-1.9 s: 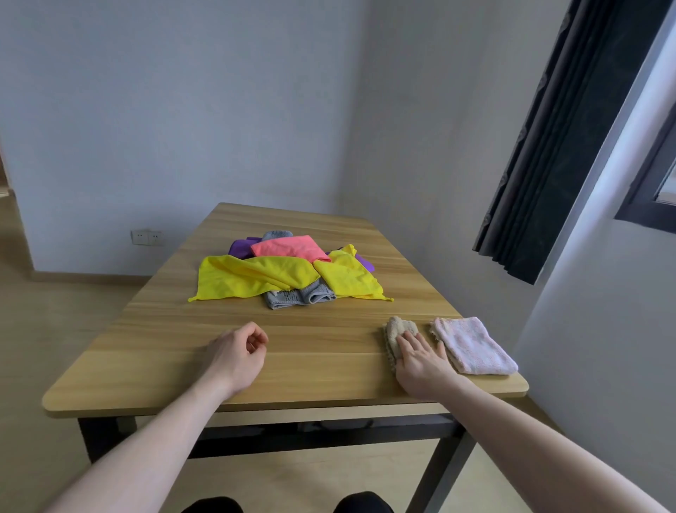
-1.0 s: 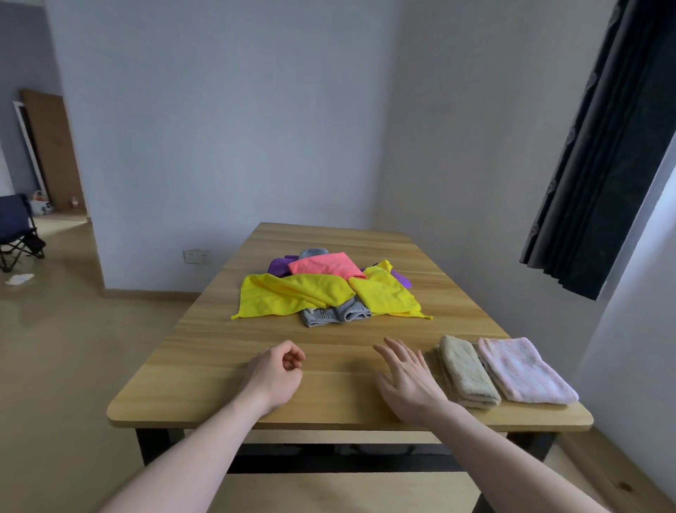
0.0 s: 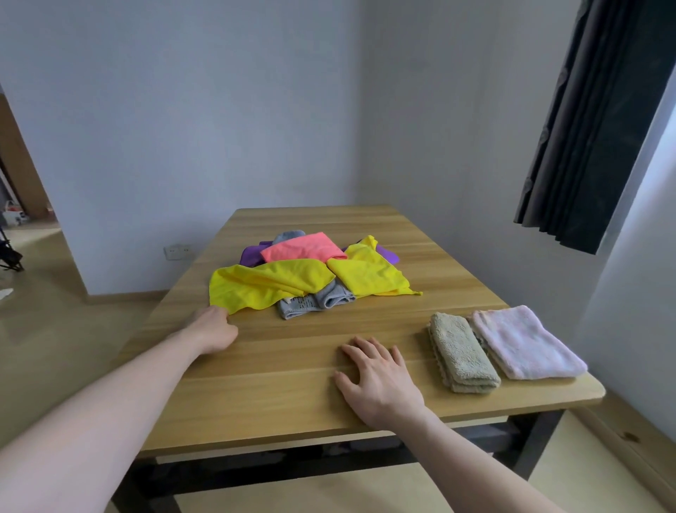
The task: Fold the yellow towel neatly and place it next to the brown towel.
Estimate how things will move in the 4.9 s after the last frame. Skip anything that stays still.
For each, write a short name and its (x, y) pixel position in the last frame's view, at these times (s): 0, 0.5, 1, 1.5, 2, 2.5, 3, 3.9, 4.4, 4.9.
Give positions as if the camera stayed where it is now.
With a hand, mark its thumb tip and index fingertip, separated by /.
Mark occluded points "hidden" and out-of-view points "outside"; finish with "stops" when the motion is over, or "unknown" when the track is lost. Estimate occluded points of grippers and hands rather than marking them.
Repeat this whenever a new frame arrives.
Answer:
yellow towel: (269, 283) (270, 283) (292, 282) (299, 346) (295, 337) (303, 264) (292, 276) (313, 227) (309, 405) (315, 404)
left hand: (228, 328)/(226, 324) (233, 330)/(222, 321) (271, 320)/(278, 311) (307, 399)/(316, 359) (234, 369)/(250, 362) (210, 200)/(232, 199) (256, 154)/(229, 179) (207, 144)/(201, 148) (189, 411)/(166, 408) (190, 396)/(189, 394)
right hand: (336, 368)/(343, 340) (338, 368)/(344, 341) (341, 367)/(349, 337) (351, 381)/(344, 335) (344, 369)/(344, 371) (386, 212)/(375, 207) (443, 190)/(449, 197) (468, 152)/(457, 160) (462, 359)/(470, 369) (453, 361)/(449, 356)

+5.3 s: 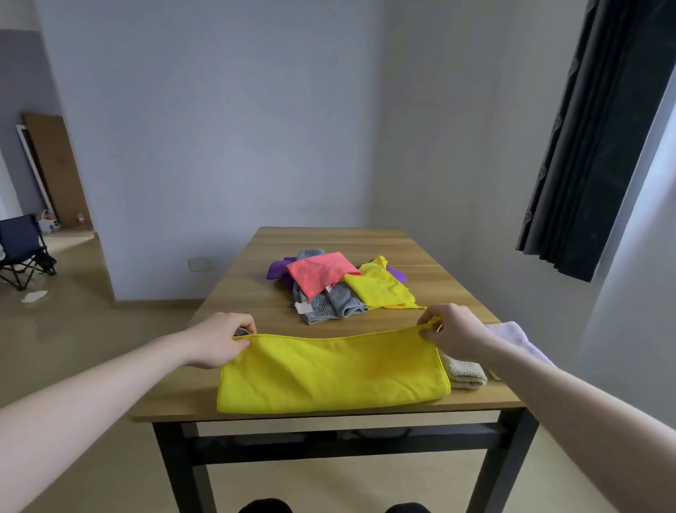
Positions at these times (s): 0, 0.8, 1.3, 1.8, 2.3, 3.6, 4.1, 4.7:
yellow towel: (333, 372) (334, 370) (334, 369) (330, 370) (328, 369) (342, 366) (348, 367) (355, 360)
left hand: (247, 340)/(251, 343) (258, 342)/(258, 340) (257, 338)/(251, 339) (255, 347)/(251, 334) (254, 340)/(246, 339) (352, 381)/(353, 352) (352, 380)/(354, 352) (366, 380)/(366, 349)
right hand: (423, 332)/(421, 326) (416, 334)/(417, 320) (423, 339)/(419, 324) (376, 361)/(377, 334) (374, 361)/(382, 341) (407, 350)/(412, 322) (403, 356)/(414, 342) (416, 323)/(425, 309)

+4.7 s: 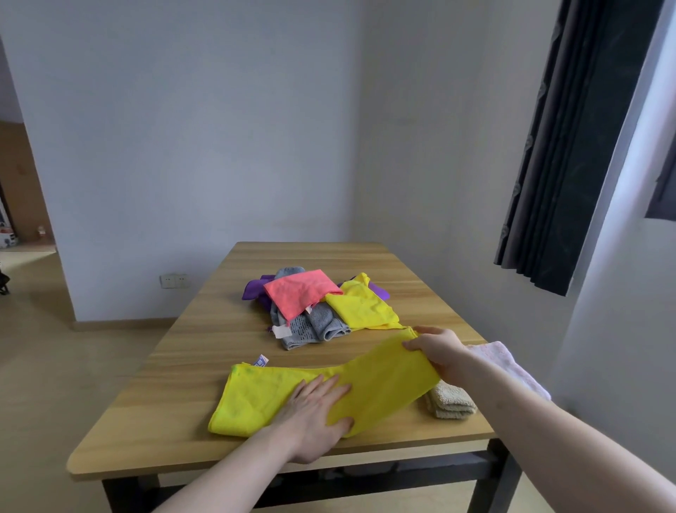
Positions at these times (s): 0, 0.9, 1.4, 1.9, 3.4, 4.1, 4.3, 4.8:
yellow towel: (338, 391) (341, 394) (311, 398) (301, 401) (282, 402) (277, 393) stops
left hand: (350, 415)/(349, 378) (261, 396)/(262, 386) (257, 391)/(264, 379) (253, 375)/(258, 382) (261, 393)/(257, 381) (265, 395)/(256, 384) (257, 388)/(255, 383) (262, 391)/(255, 384)
right hand: (402, 348)/(410, 332) (372, 318)/(386, 299) (297, 343)/(310, 323) (290, 360)/(307, 334) (275, 373)/(280, 372) (271, 404)/(289, 347) (268, 405)/(281, 373) (268, 409)/(279, 374)

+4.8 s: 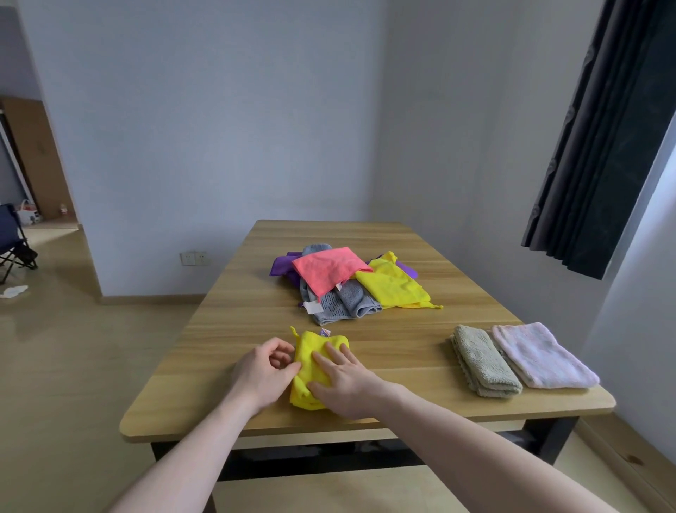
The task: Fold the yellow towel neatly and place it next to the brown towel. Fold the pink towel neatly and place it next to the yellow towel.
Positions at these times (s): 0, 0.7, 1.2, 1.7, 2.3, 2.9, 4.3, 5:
yellow towel: (315, 368) (328, 367) (371, 363) (411, 357) (426, 366) (432, 371) (443, 373) (443, 373)
coral pink towel: (328, 268) (328, 268) (328, 268) (328, 268) (328, 268) (328, 268) (347, 260) (342, 247)
left hand: (301, 364)/(294, 358) (278, 362)/(291, 358) (279, 366)/(293, 358) (278, 365)/(293, 359) (284, 368)/(296, 362) (300, 360)/(310, 354) (329, 267)/(330, 259) (322, 184)/(333, 178)
right hand: (310, 381)/(317, 348) (318, 388)/(319, 351) (346, 368)/(358, 341) (381, 373)/(375, 343) (389, 356)/(392, 327) (415, 340)/(420, 325) stops

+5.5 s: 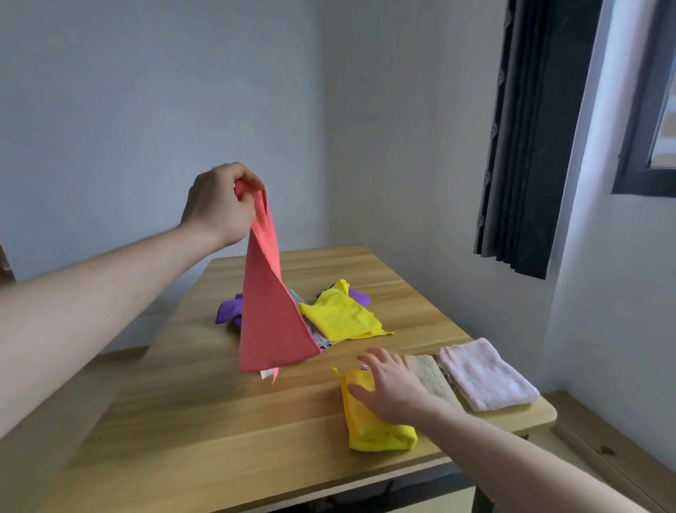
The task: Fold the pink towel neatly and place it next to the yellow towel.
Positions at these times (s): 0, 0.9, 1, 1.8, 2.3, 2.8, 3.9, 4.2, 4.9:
coral pink towel: (268, 307) (256, 355) (255, 361) (268, 372) (260, 398) (241, 390) (212, 445) (207, 482) (235, 425)
left hand: (238, 192)/(260, 186) (251, 218)/(275, 206) (253, 215)/(277, 211) (243, 179)/(222, 207) (181, 195)/(157, 217) (118, 240)/(114, 256) (66, 449)/(67, 462) outside (114, 403)/(114, 418)
right hand: (347, 380)/(358, 351) (295, 338)/(313, 315) (277, 322)/(296, 305) (338, 307)/(332, 309) (378, 342)/(360, 340) (364, 307)/(362, 309) (344, 411)/(349, 419) (341, 441)/(354, 448) (336, 361)/(333, 355)

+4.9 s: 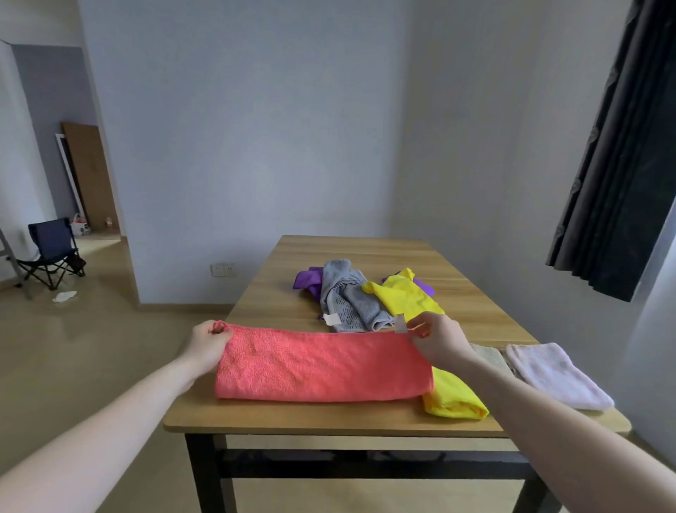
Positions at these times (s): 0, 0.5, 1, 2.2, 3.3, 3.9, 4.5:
coral pink towel: (324, 365) (326, 363) (325, 369) (323, 368) (317, 362) (342, 360) (348, 356)
left hand: (230, 331)/(229, 341) (236, 334)/(236, 341) (238, 342)/(237, 338) (237, 352)/(232, 338) (376, 368)/(366, 346) (281, 356)/(274, 340) (284, 359)/(276, 340)
right hand: (412, 332)/(408, 327) (414, 341)/(407, 329) (412, 351)/(408, 341) (403, 352)/(410, 339) (401, 352)/(400, 354) (415, 339)/(415, 344) (424, 326)/(425, 326)

